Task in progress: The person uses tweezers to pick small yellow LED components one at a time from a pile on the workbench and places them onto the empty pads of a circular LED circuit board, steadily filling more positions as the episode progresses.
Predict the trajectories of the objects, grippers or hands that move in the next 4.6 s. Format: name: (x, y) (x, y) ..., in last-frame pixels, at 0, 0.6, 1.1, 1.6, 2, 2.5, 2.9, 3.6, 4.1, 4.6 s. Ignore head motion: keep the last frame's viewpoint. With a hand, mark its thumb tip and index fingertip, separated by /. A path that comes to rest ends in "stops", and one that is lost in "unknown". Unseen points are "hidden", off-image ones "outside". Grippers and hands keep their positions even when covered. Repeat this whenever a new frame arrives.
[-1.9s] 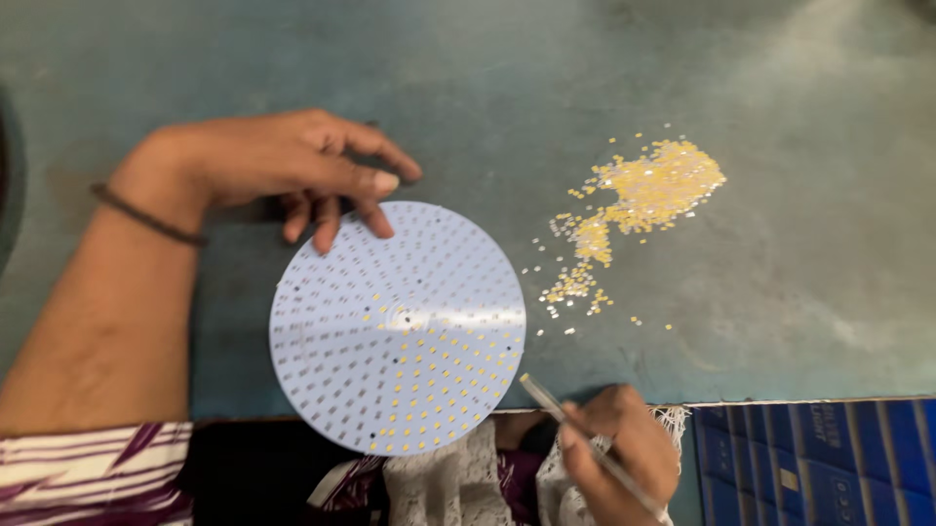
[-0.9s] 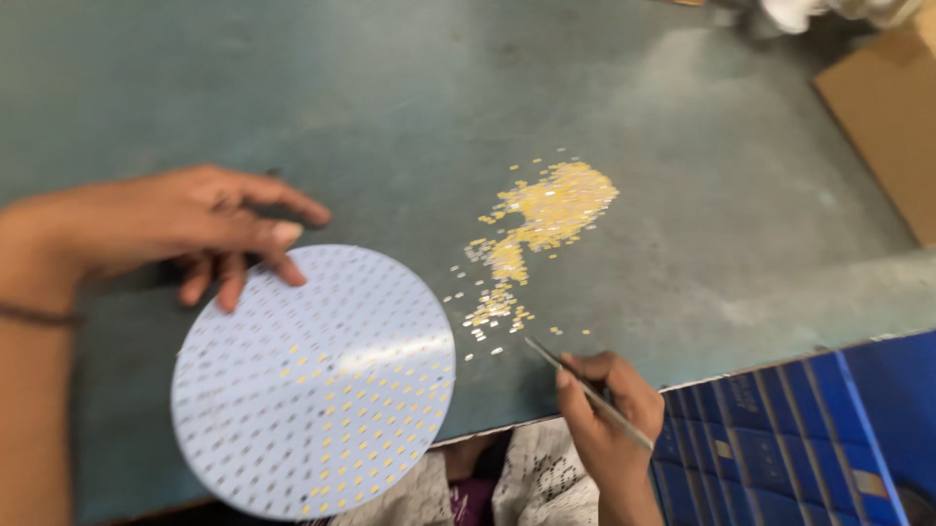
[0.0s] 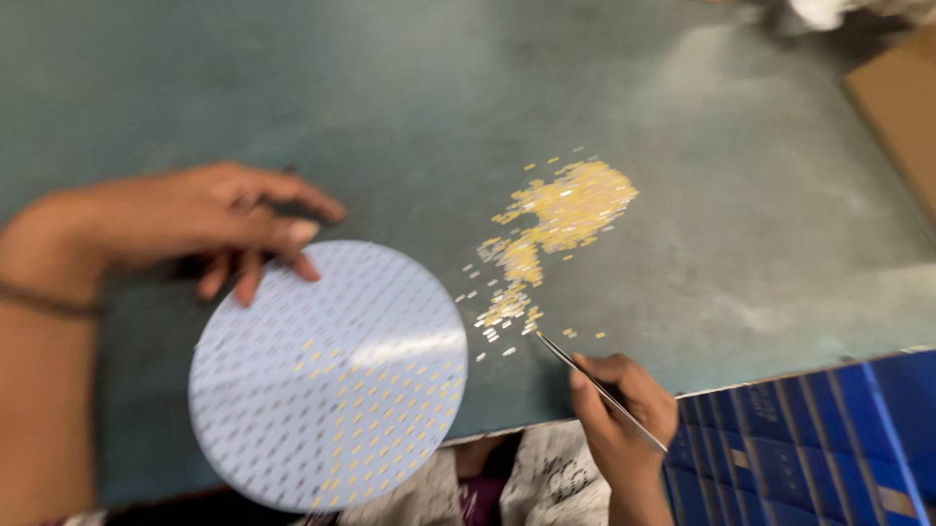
round white LED circuit board: (329, 374) (329, 374) (349, 364) (343, 340) (341, 306) (341, 306) (342, 300) (348, 311) (308, 337) (266, 330)
metal tweezers: (603, 392) (527, 486) (608, 430) (583, 412) (631, 395) (670, 372) (564, 339) (567, 375) (545, 341) (621, 240)
pile of small yellow LED chips: (570, 212) (570, 212) (570, 212) (570, 212) (570, 212) (570, 212) (570, 212) (570, 212) (570, 212) (580, 191)
left hand: (318, 232)/(337, 214) (330, 228)/(346, 210) (309, 205)/(329, 188) (300, 179)/(310, 159) (271, 129)/(283, 116) (300, 127)/(305, 117) (254, 105)/(266, 115) (294, 142)/(310, 141) (252, 141)/(267, 141) (215, 125)/(240, 137)
right hand: (573, 366)/(580, 360) (489, 468)/(508, 461) (594, 426)/(585, 412) (582, 408)/(564, 403) (635, 392)/(619, 389) (702, 370)/(658, 349) (597, 325)/(545, 307) (589, 388)/(553, 397) (552, 343)/(522, 337) (617, 224)/(593, 208)

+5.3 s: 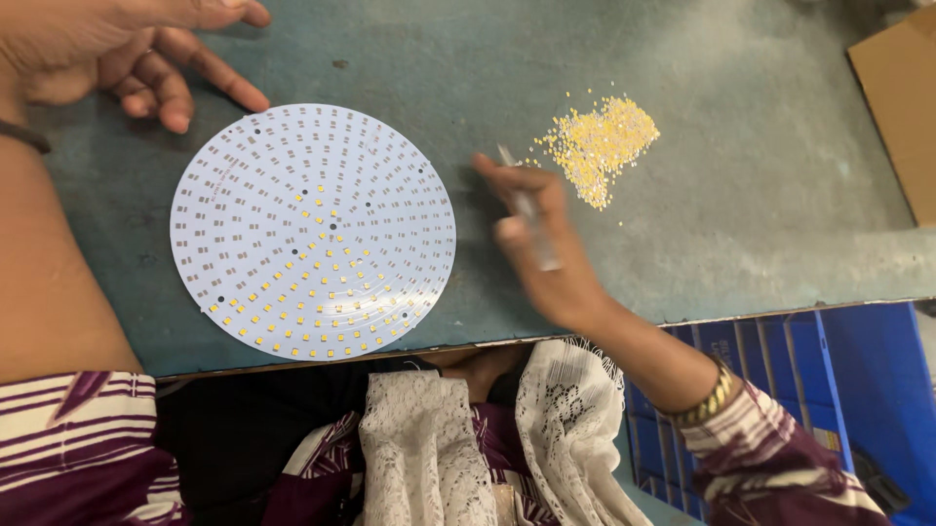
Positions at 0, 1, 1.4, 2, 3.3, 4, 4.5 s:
round white LED circuit board: (314, 231) (314, 231) (314, 231) (377, 240) (432, 181) (442, 202) (446, 204)
metal tweezers: (528, 209) (598, 92) (583, 188) (598, 159) hidden hidden (690, 86)
pile of small yellow LED chips: (600, 145) (641, 142) (639, 149) (634, 138) (640, 142) (640, 142) (632, 148)
left hand: (250, 10)/(263, 13) outside/(261, 4) outside (195, 115)/(166, 59) outside (481, 29)/(463, 50) (511, 15)/(486, 37)
right hand: (516, 211)/(515, 176) (581, 79)/(609, 56) (560, 209)/(560, 174) (579, 173)/(578, 145) (756, 129)/(732, 119) (746, 34)/(710, 28) (714, 43)/(664, 49)

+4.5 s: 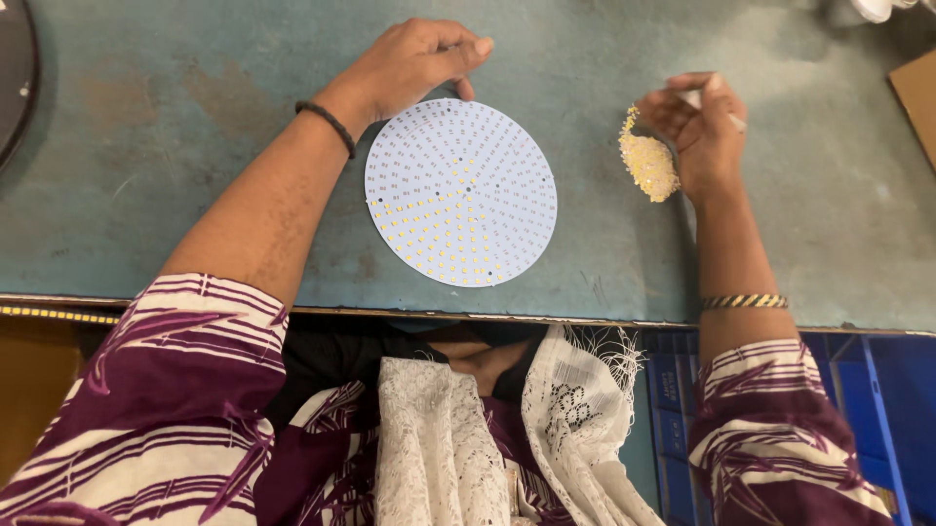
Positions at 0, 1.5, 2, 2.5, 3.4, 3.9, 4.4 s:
round white LED circuit board: (461, 193) (452, 217) (447, 199) (445, 215) stops
metal tweezers: (705, 105) (616, 374) (607, 319) (616, 366) (597, 332) (551, 342) (532, 320)
pile of small yellow LED chips: (648, 162) (632, 182) stops
left hand: (522, 34)/(508, 57) (490, 124)/(495, 95) (479, 87)/(481, 81) (481, 108)/(480, 100) (481, 117)/(478, 108) (502, 114)/(497, 108) (516, 120)/(509, 119)
right hand: (726, 65)/(681, 72) (600, 376)/(588, 347) (616, 322)/(589, 290) (586, 352)/(598, 348) (573, 309)/(590, 309) (527, 324)/(540, 318) (501, 301)/(519, 296)

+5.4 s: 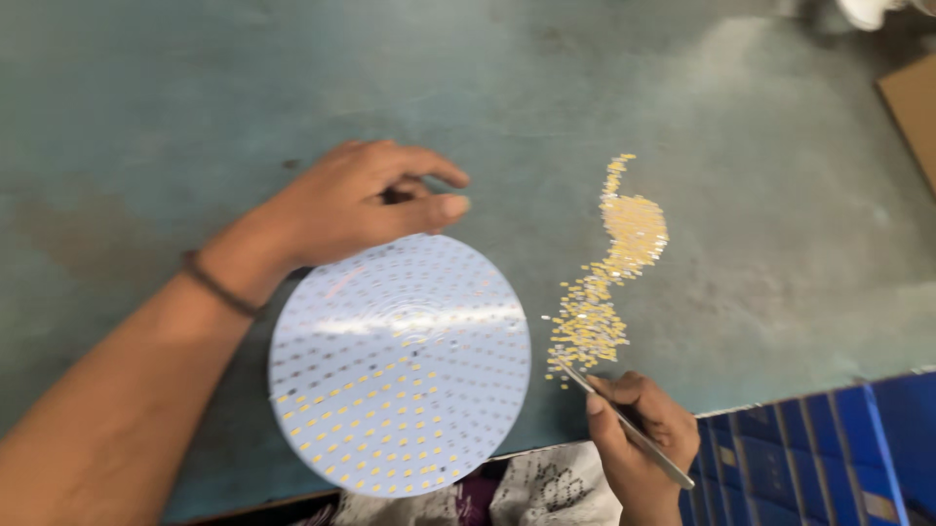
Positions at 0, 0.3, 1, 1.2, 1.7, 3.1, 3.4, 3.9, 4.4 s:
metal tweezers: (627, 425) (607, 428) (517, 467) (491, 472) (494, 471) (589, 463) (510, 492) (558, 500) (598, 467)
left hand: (456, 216)/(454, 188) (445, 222)/(445, 190) (458, 216)/(454, 187) (464, 214)/(459, 186) (436, 190)/(424, 194) (410, 199)/(412, 185) (420, 193)/(416, 190) (410, 195)/(413, 186) (392, 201)/(398, 188)
right hand: (590, 391)/(600, 389) (573, 394)/(593, 397) (488, 443)/(508, 442) (469, 449)/(490, 449) (474, 447)/(495, 452) (554, 429)/(570, 430) (483, 469)/(505, 467) (513, 471)/(532, 461) (568, 435)/(588, 440)

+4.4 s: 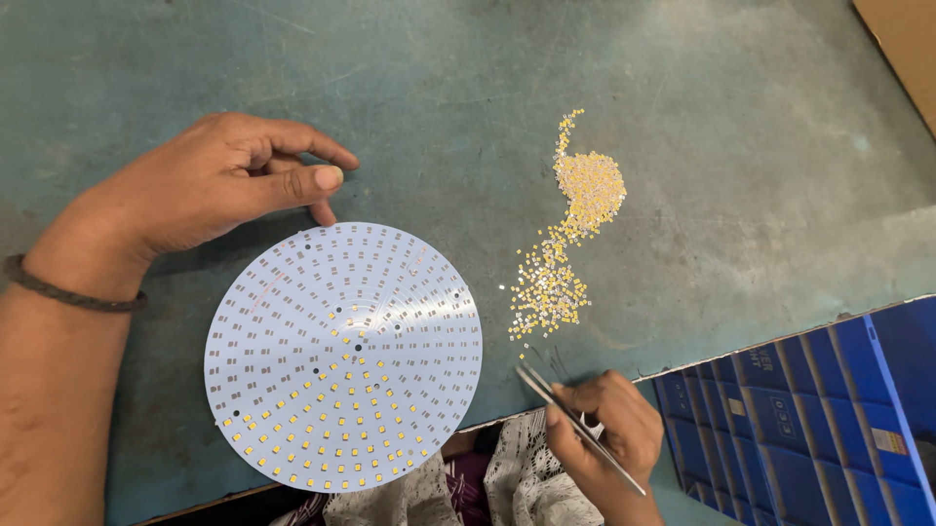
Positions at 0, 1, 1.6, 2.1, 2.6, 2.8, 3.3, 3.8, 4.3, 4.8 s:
round white LED circuit board: (344, 355) (344, 355) (344, 355) (344, 355) (344, 355) (344, 355) (354, 374) (362, 382) (355, 387) (355, 387)
metal tweezers: (581, 428) (496, 475) (484, 483) (580, 411) (575, 402) (578, 402) (509, 398) (499, 396) (614, 355) (589, 348)
left hand: (332, 186)/(345, 173) (349, 177)/(358, 169) (350, 177)/(359, 169) (338, 193)/(349, 177) (339, 200)/(350, 178) (345, 197)/(355, 176) (406, 214)/(406, 197) (430, 228)/(425, 209) (404, 246)/(409, 216) (406, 252)/(410, 216)
right hand: (549, 401)/(569, 403) (468, 453)/(483, 446) (455, 464)/(473, 452) (545, 381)/(565, 388) (541, 377)/(560, 376) (542, 379)/(555, 372) (468, 391)/(488, 378) (464, 399)/(467, 376) (572, 324)/(580, 318) (552, 328)/(562, 313)

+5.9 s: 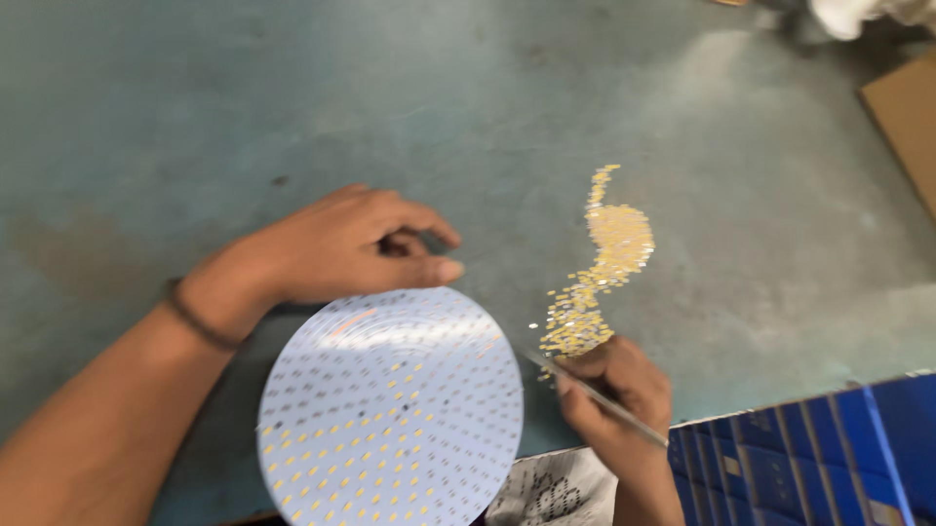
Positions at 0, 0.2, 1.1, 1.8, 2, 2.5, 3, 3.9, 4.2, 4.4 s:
round white LED circuit board: (390, 418) (390, 418) (390, 418) (403, 413) (409, 418) (409, 415) (409, 415) (345, 357) (341, 379) (341, 379)
metal tweezers: (600, 400) (620, 400) (603, 398) (536, 424) (500, 428) (487, 433) (670, 454) (672, 370) (609, 447) (568, 387)
left hand: (452, 281)/(445, 251) (446, 283)/(446, 249) (448, 287)/(451, 253) (475, 279)/(464, 245) (490, 288)/(477, 260) (488, 288)/(474, 262) (419, 225)/(411, 226) (320, 141)/(313, 152) (330, 161)/(321, 175) (318, 155)/(310, 174)
right hand: (559, 374)/(569, 365) (580, 371)/(592, 366) (568, 376)/(583, 370) (495, 415)/(508, 398) (459, 425)/(471, 405) (448, 423)/(461, 408) (682, 459)/(657, 454) (679, 369)/(657, 384) (600, 457)/(583, 443) (557, 390)/(549, 383)

